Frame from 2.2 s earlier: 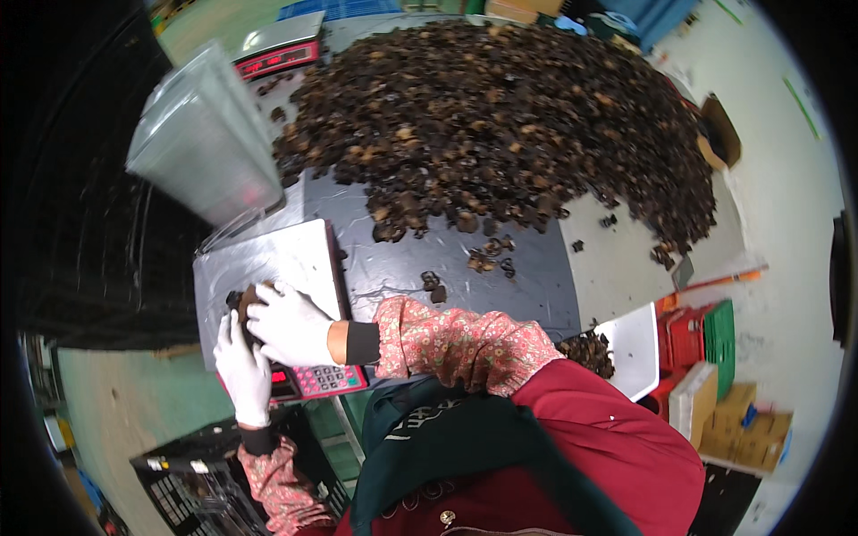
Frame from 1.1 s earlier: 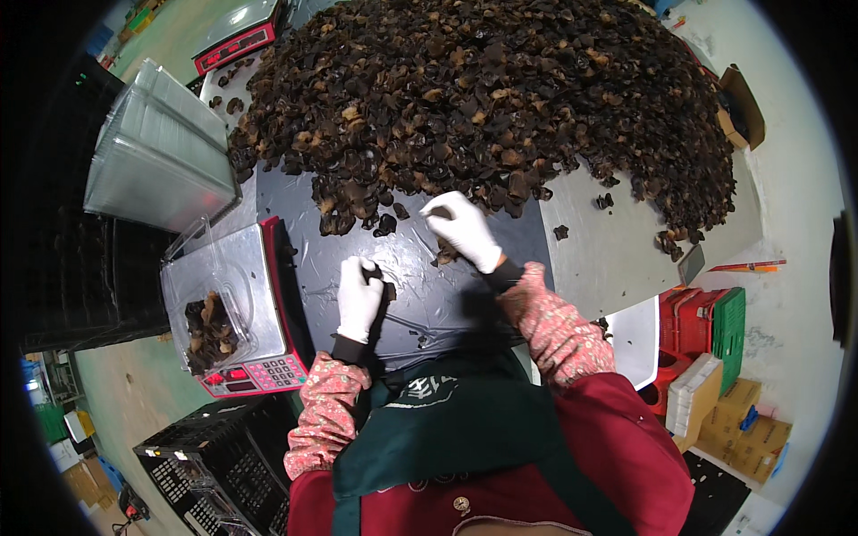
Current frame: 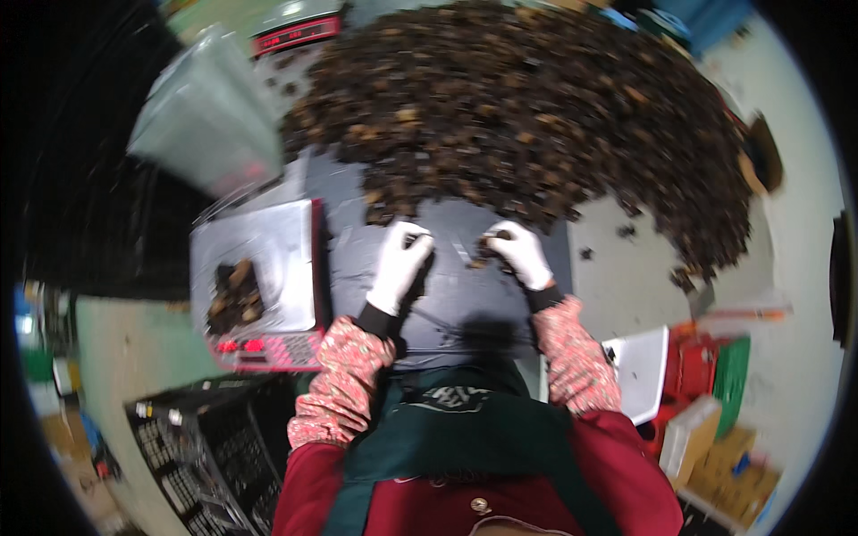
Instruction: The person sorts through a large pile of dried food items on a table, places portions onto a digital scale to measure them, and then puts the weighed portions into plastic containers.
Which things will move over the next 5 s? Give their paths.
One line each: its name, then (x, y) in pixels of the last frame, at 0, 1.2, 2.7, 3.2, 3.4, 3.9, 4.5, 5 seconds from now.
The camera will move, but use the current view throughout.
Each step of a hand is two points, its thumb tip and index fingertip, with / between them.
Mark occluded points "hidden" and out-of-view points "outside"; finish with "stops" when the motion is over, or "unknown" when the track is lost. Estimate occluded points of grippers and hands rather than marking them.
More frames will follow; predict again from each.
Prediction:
handful of brown wood ear mushrooms: (488, 248) (218, 301) hidden hidden hidden hidden hidden hidden
large wood ear mushroom piece: hidden hidden (242, 281) (239, 272) (249, 273) (400, 270) (398, 277) (398, 277)
left hand: (432, 242)/(428, 238) (252, 310)/(214, 285) (376, 340)/(372, 329) (312, 369)/(308, 358) (291, 375)/(291, 361) (276, 387)/(278, 373) (226, 376)/(223, 369) (229, 336)/(212, 327)
right hand: (492, 240)/(489, 235) (246, 291)/(229, 278) (288, 302)/(263, 270) (236, 282)/(233, 274) (246, 257)/(246, 258) (413, 286)/(400, 256) (308, 205)/(305, 203) (441, 223)/(435, 225)

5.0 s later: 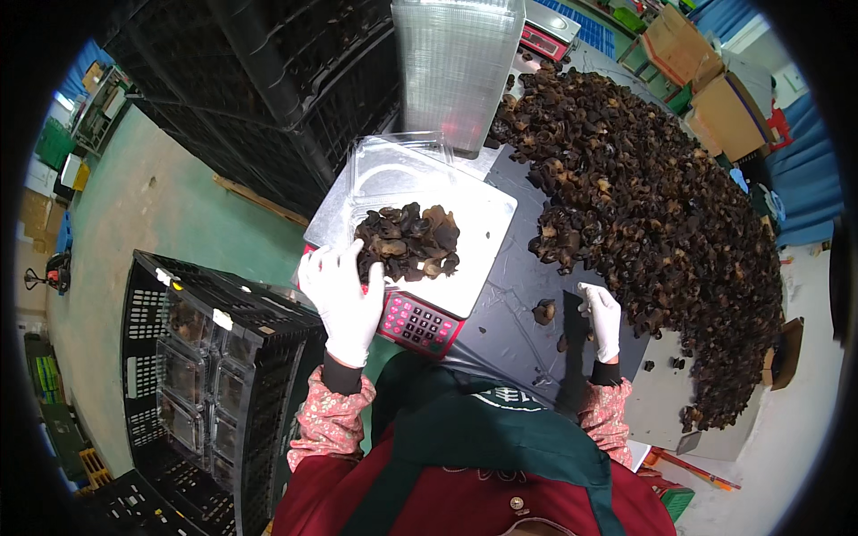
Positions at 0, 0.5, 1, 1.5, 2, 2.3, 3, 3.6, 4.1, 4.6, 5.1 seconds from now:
large wood ear mushroom piece: (543, 312) (543, 312) (543, 312) (543, 312) (543, 312) (543, 312) (489, 310) (436, 307) hidden hidden hidden
left hand: (367, 267)/(358, 247) (369, 263)/(362, 255) (356, 255)/(351, 250) (351, 250)/(353, 242) (314, 273)/(313, 264) (355, 255)/(347, 248) (556, 346)/(560, 333) (450, 320)/(447, 306) (346, 277)/(337, 258) (234, 334)/(225, 305) (325, 272)/(314, 250)
right hand: (589, 288)/(580, 286) (569, 291)/(560, 287) (402, 258)/(398, 237) (373, 265)/(371, 234) (601, 377)/(602, 375) (618, 439)/(624, 435) (612, 335)/(608, 327) (526, 302)/(523, 291) (397, 237)/(393, 194) (571, 235)/(561, 234) (482, 228)/(480, 223)

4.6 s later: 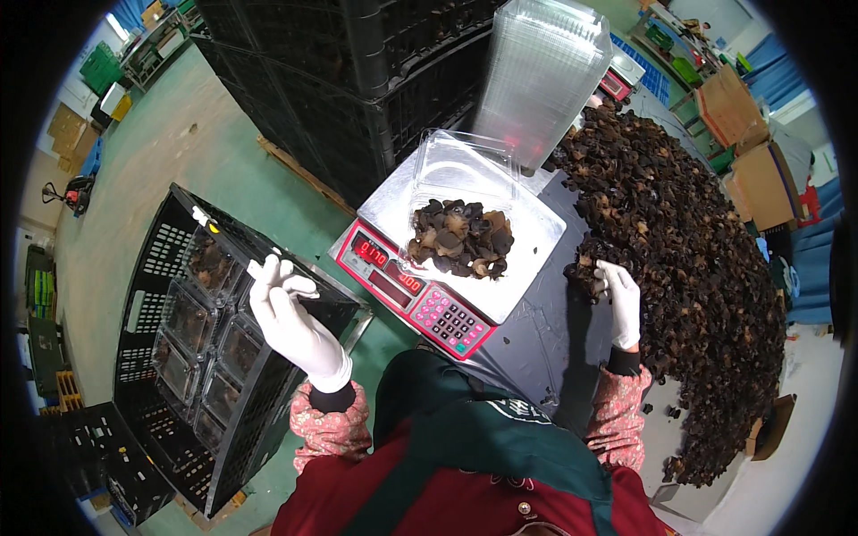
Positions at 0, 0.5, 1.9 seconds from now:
left hand: (272, 288)/(269, 257) (373, 250)/(366, 226) (415, 174)/(396, 175)
right hand: (607, 267)/(598, 264) (531, 242)/(529, 238) (494, 264)/(481, 242)

